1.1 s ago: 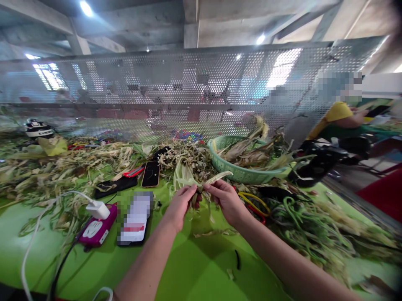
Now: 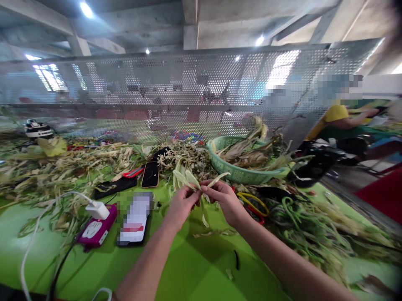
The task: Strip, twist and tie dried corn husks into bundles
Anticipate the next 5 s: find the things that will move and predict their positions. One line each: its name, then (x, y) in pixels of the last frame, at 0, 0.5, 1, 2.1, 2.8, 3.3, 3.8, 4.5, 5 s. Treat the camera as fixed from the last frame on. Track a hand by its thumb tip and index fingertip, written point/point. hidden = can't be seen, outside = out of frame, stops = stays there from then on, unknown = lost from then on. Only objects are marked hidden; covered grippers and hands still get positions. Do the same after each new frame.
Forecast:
pale corn husk strip bundle: (202, 188) (202, 189) (201, 186) (197, 193) (201, 207) (192, 206) (182, 201) (191, 202) (195, 203)
left hand: (203, 190)/(202, 193) (208, 196)/(209, 193) (200, 189)/(199, 194) (199, 192)/(197, 196) (200, 210)/(199, 215) (193, 206)/(194, 206) (183, 199)/(183, 199) (193, 207)/(194, 207) (195, 205)/(197, 212)
right hand: (203, 187)/(201, 185) (203, 188)/(205, 189) (204, 184)/(205, 190) (201, 206)/(204, 205) (206, 206)/(207, 208) (198, 216)/(199, 215) (217, 264)/(204, 242) (268, 293)/(251, 272) (203, 220)/(206, 224)

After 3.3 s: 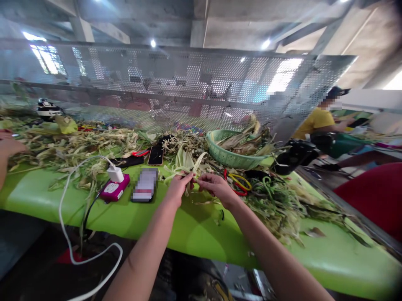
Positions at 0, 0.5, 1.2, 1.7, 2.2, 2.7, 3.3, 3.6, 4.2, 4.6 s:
pale corn husk strip bundle: (194, 174) (186, 170) (194, 171) (197, 171) (192, 176) (200, 176) (199, 177) (201, 178) (203, 177) (199, 175)
left hand: (195, 173)/(195, 175) (187, 168)/(187, 171) (195, 174)/(195, 176) (196, 172)/(197, 179) unknown
right hand: (198, 179)/(199, 182) (210, 211)/(201, 199) (243, 217)/(233, 211) (202, 184)/(204, 188) (196, 178)/(194, 176) (205, 180)/(204, 178) (208, 186)/(200, 180) (207, 183)/(202, 179) (209, 178)/(211, 178) (201, 183)/(202, 183)

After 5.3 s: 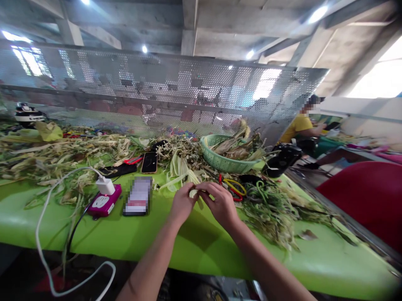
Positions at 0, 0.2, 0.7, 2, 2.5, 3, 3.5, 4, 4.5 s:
pale corn husk strip bundle: (194, 191) (197, 189) (196, 187) (199, 193) (200, 189) (199, 190) (200, 190) (199, 182) (203, 184)
left hand: (197, 192)/(199, 193) (199, 193)/(200, 196) (200, 192)/(200, 195) (203, 195)/(201, 200) (197, 193)/(200, 189) (196, 191)/(197, 187) (201, 191)/(202, 190) (199, 186)/(198, 185) (201, 189)/(198, 187)
right hand: (201, 191)/(195, 189) (202, 189)/(199, 187) (202, 190)/(200, 189) (203, 191)/(202, 192) (205, 189)/(204, 189) (204, 191)/(203, 193) (204, 191)/(204, 188) (208, 185)/(210, 178) (203, 188)/(203, 185)

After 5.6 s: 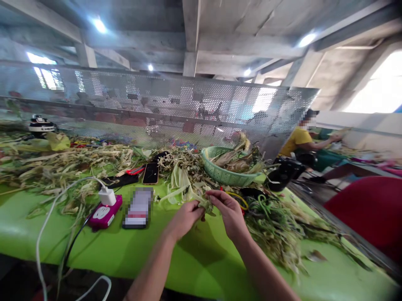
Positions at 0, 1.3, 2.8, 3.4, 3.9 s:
pale corn husk strip bundle: (205, 204) (204, 200) (199, 196) (193, 200) (194, 200)
left hand: (207, 208)/(207, 213) (206, 208)/(206, 211) (206, 203)/(206, 206) (192, 193)/(195, 190) (195, 197)/(196, 191)
right hand: (210, 196)/(208, 192) (208, 197)/(209, 201) (203, 196)/(203, 197) (202, 198)/(205, 202) (196, 204)/(200, 209)

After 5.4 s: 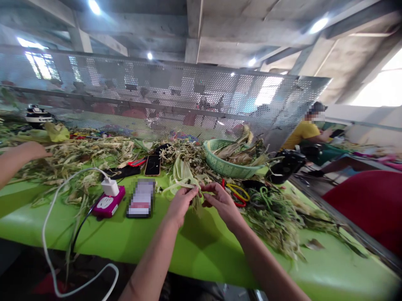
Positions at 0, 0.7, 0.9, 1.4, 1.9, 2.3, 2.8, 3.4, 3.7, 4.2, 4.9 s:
pale corn husk strip bundle: (197, 191) (200, 191) (203, 192) (206, 194) (201, 193) (199, 192) (193, 193) (203, 197) (204, 201) (212, 203) (198, 196)
left hand: (198, 186)/(201, 187) (204, 191)/(205, 193) (209, 196)/(211, 196) (210, 198)/(212, 194) (204, 193)/(201, 187) (203, 192)/(203, 190) (199, 188)/(198, 190) (210, 199)/(212, 201) (211, 203)/(212, 205) (219, 210)/(216, 215) (202, 192)/(201, 192)
right hand: (204, 193)/(205, 190) (208, 190)/(206, 191) (208, 190)/(207, 192) (212, 187)/(211, 188) (205, 194)/(207, 197) (203, 197)/(203, 199) (203, 197)/(204, 200) (209, 189)/(212, 193) (204, 194)/(205, 196) (206, 191)/(208, 194) (207, 191)/(207, 195)

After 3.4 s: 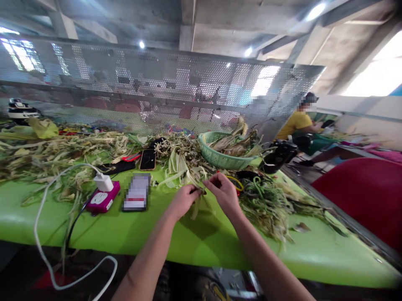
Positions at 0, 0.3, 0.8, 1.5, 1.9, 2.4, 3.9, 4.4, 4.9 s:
pale corn husk strip bundle: (198, 189) (199, 192) (206, 194) (193, 188) (198, 188) (194, 186) (193, 183) (195, 182) (189, 185)
left hand: (205, 190)/(207, 192) (206, 194)/(207, 196) (214, 200)/(210, 205) (197, 184)/(196, 184) (204, 189)/(203, 188) (199, 184)/(194, 185) (195, 180)/(192, 183) (197, 182)/(196, 186) (190, 177)/(187, 180)
right hand: (204, 181)/(207, 184) (199, 185)/(200, 187) (201, 183)/(203, 185) (202, 183)/(202, 186) (203, 183)/(202, 184) (201, 184)/(201, 187) (198, 185)/(197, 189) (202, 181)/(202, 186) (195, 193)/(197, 194)

